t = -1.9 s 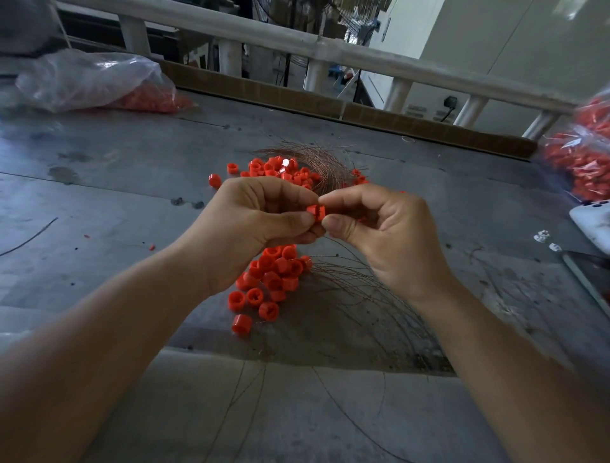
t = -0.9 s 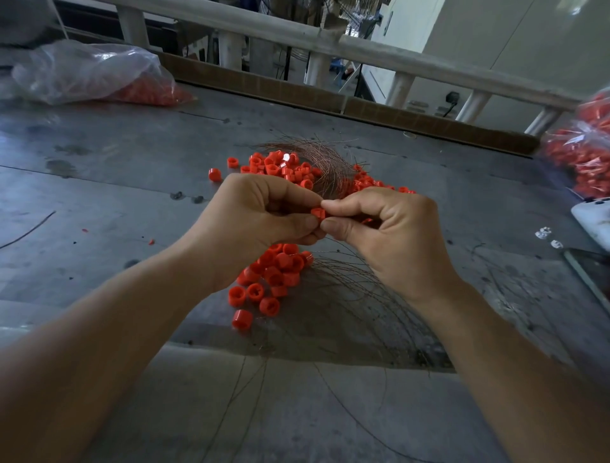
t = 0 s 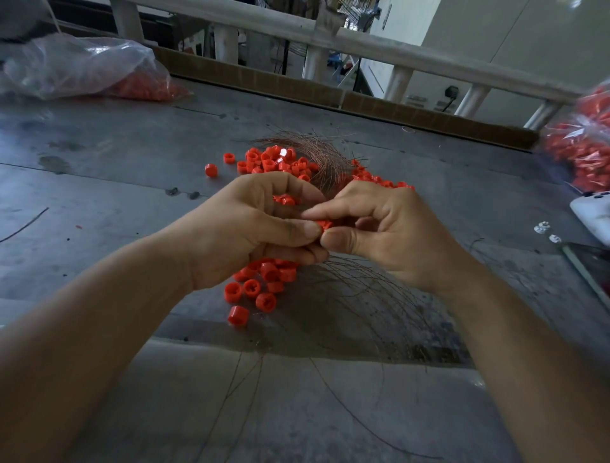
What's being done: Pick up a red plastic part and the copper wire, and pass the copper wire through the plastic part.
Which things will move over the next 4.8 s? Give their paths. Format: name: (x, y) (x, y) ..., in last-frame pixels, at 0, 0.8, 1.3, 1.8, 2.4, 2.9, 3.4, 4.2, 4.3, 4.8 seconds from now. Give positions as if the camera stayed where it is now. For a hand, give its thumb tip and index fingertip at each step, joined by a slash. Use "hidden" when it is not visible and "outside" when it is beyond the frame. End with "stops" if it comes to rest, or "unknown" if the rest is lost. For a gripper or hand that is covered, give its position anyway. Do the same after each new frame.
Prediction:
red plastic cap: (323, 225) (297, 206) (281, 195) hidden hidden hidden hidden hidden hidden hidden
red plastic cap: hidden hidden hidden (264, 208) (263, 204) (248, 187) (257, 197) (319, 218) (320, 220) (308, 199)
thin copper wire: hidden hidden hidden hidden (314, 253) (308, 257) (309, 258) (331, 204) (333, 205) (338, 183)
left hand: (314, 238)/(326, 207) (339, 209)/(338, 175) (277, 193)/(304, 167) (241, 179)/(251, 171) (269, 206)/(257, 179) (249, 184)/(253, 169) (260, 194)/(265, 182) (325, 225)/(354, 205) (329, 227)/(358, 206) (319, 220)/(329, 185)
right hand: (314, 239)/(298, 205) (303, 227)/(304, 195) (327, 210)/(329, 216) (323, 247)/(323, 250) (340, 214)/(350, 225) (342, 212)/(347, 221) (338, 213)/(345, 222) (327, 205)/(323, 196) (327, 205)/(326, 200) (345, 179)/(346, 163)

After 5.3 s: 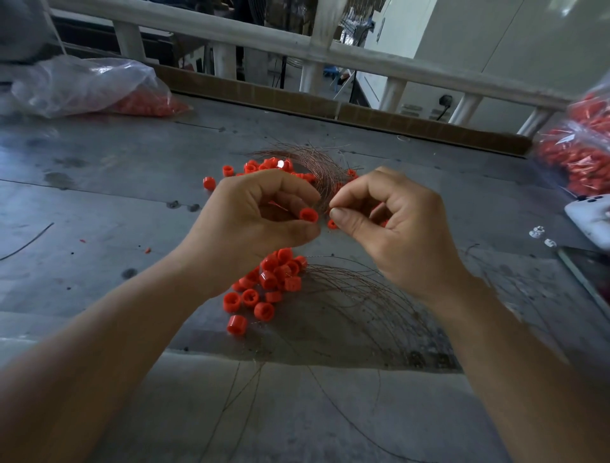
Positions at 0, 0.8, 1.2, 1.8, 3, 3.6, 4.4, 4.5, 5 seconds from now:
red plastic cap: (308, 216) (322, 206) (319, 208) (320, 208) (320, 211) (318, 214) (312, 211) (313, 211) (308, 211)
small red plastic insert: hidden hidden hidden hidden hidden (367, 192) (341, 202) (340, 205) (324, 208)
thin copper wire: (326, 209) (333, 211) (330, 213) (337, 218) (362, 257) (367, 264) (343, 259) stops
left hand: (323, 236)/(327, 205) (309, 223)/(332, 193) (309, 225)/(327, 196) (310, 226)/(331, 204) (311, 226)/(333, 207) (308, 229)/(333, 210) (304, 225)/(330, 202) (305, 226)/(330, 202) (306, 225)/(320, 201)
right hand: (328, 208)/(329, 205) (327, 213)/(329, 208) (324, 215)/(322, 210) (328, 222)/(353, 194) (365, 225)/(358, 216) (364, 190)/(360, 182) (338, 210)/(327, 197) (338, 217)/(328, 200) (321, 225)/(319, 197)

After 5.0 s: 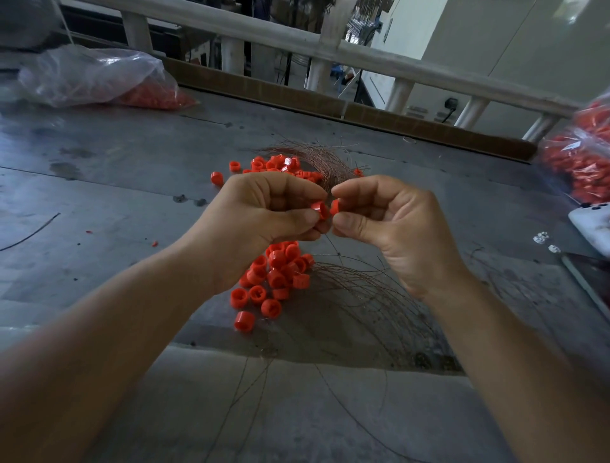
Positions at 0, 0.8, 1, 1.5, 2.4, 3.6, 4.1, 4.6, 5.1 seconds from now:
red plastic cap: (319, 210) (323, 218) (325, 221) (329, 223) hidden (310, 190) hidden hidden hidden
small red plastic insert: (335, 207) (329, 218) (331, 221) (332, 223) hidden hidden hidden hidden hidden
thin copper wire: (348, 258) hidden hidden hidden hidden (338, 213) (358, 227) (376, 256) (366, 272)
left hand: (316, 224)/(331, 200) (325, 230)/(334, 213) (326, 233)/(336, 215) (326, 235)/(345, 225) (343, 247)/(351, 188) (307, 204)/(319, 184) (286, 217)/(292, 199) (301, 254)/(299, 248) (309, 255)/(305, 255)
right hand: (332, 224)/(331, 196) (318, 231)/(323, 207) (319, 234)/(324, 210) (322, 232)/(326, 214) (310, 241)/(321, 242) (334, 213)/(337, 224) (351, 223)/(355, 234) (365, 251)/(372, 258) (325, 255)/(313, 244)

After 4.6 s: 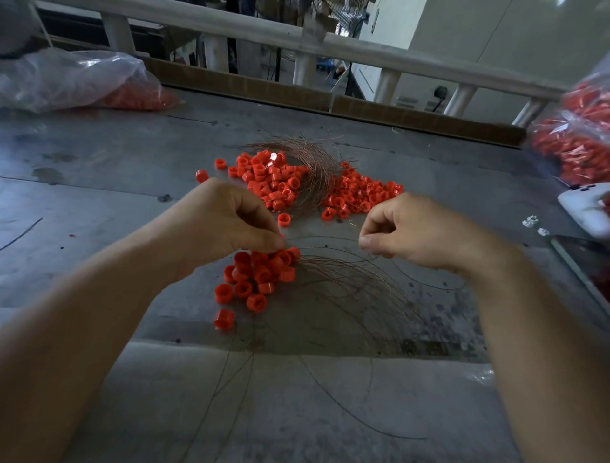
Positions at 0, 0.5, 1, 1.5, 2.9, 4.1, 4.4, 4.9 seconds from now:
red plastic cap: hidden hidden hidden (254, 204) (303, 195) (304, 192) (298, 196) (295, 202)
thin copper wire: (360, 246) (350, 262) hidden hidden hidden hidden hidden hidden
thin copper wire: hidden hidden hidden (320, 219) (321, 192) (321, 186) (337, 174) (321, 191)
left hand: (285, 247)/(281, 242) (293, 248)/(288, 248) (237, 201)/(250, 169) (252, 203)/(260, 191) (303, 207)/(324, 187) (315, 202)/(325, 169) (306, 215)/(310, 180) (310, 225)/(311, 196)
right hand: (351, 242)/(357, 249) (309, 248)/(298, 237) (312, 232)/(308, 229) (364, 168)/(363, 172) (313, 212)/(299, 173) (318, 188)/(317, 184) (341, 174)/(341, 171) (320, 190)/(320, 195)

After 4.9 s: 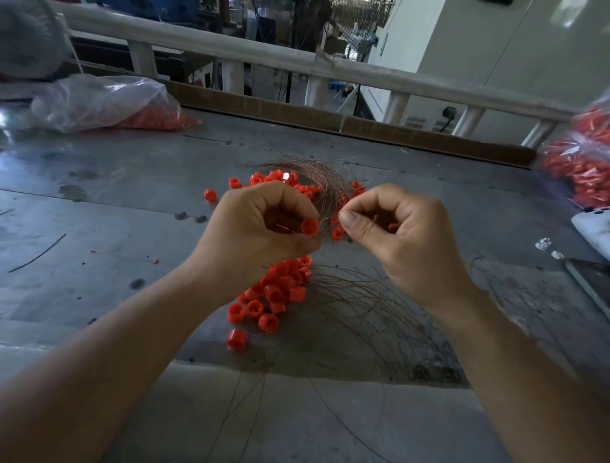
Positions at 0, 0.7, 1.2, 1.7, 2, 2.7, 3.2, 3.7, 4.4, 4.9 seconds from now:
red plastic cap: (310, 226) (311, 221) (318, 220) (327, 214) (327, 215) (321, 214) (322, 215) (322, 212) (312, 204) (313, 204)
thin copper wire: (335, 216) (331, 222) (330, 225) (339, 220) (339, 220) (335, 221) (336, 221) (339, 221) (376, 213) (379, 256)
left hand: (324, 249)/(325, 221) (326, 245)/(331, 208) (325, 241)/(328, 212) (312, 235)/(338, 211) (311, 235)/(334, 194) (308, 231)/(333, 191) (308, 232)/(335, 195) (325, 236)/(336, 206) (304, 221)/(327, 206) (303, 221)/(326, 205)
right hand: (333, 213)/(334, 219) (328, 221)/(331, 229) (326, 223)/(329, 230) (331, 214)/(333, 224) (331, 215)/(331, 224) (328, 220)/(329, 229) (328, 218)/(330, 228) (331, 225)/(343, 217) (389, 194)/(396, 196) (382, 216)/(373, 203)

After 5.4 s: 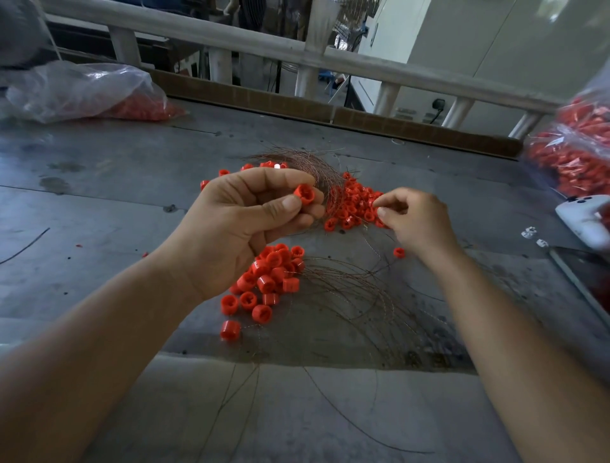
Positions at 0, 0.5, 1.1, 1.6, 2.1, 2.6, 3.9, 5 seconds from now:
red plastic cap: (304, 195) (308, 210) (306, 215) (307, 217) (307, 216) (307, 219) (317, 228) (319, 219)
small red plastic insert: (378, 210) (340, 209) (344, 196) (313, 216) (312, 215) (311, 219) hidden hidden
left hand: (295, 211)/(319, 194) (301, 224)/(323, 206) (303, 226)/(316, 204) (305, 227)/(322, 205) (306, 228)/(319, 203) (307, 229)/(320, 210) (326, 243)/(333, 189) (314, 224)/(323, 191)
right hand: (378, 207)/(370, 203) (336, 204)/(331, 203) (334, 205)/(332, 192) (305, 225)/(306, 199) (305, 225)/(305, 198) (304, 226)/(306, 196) (298, 239)/(304, 238) (304, 232)/(297, 192)

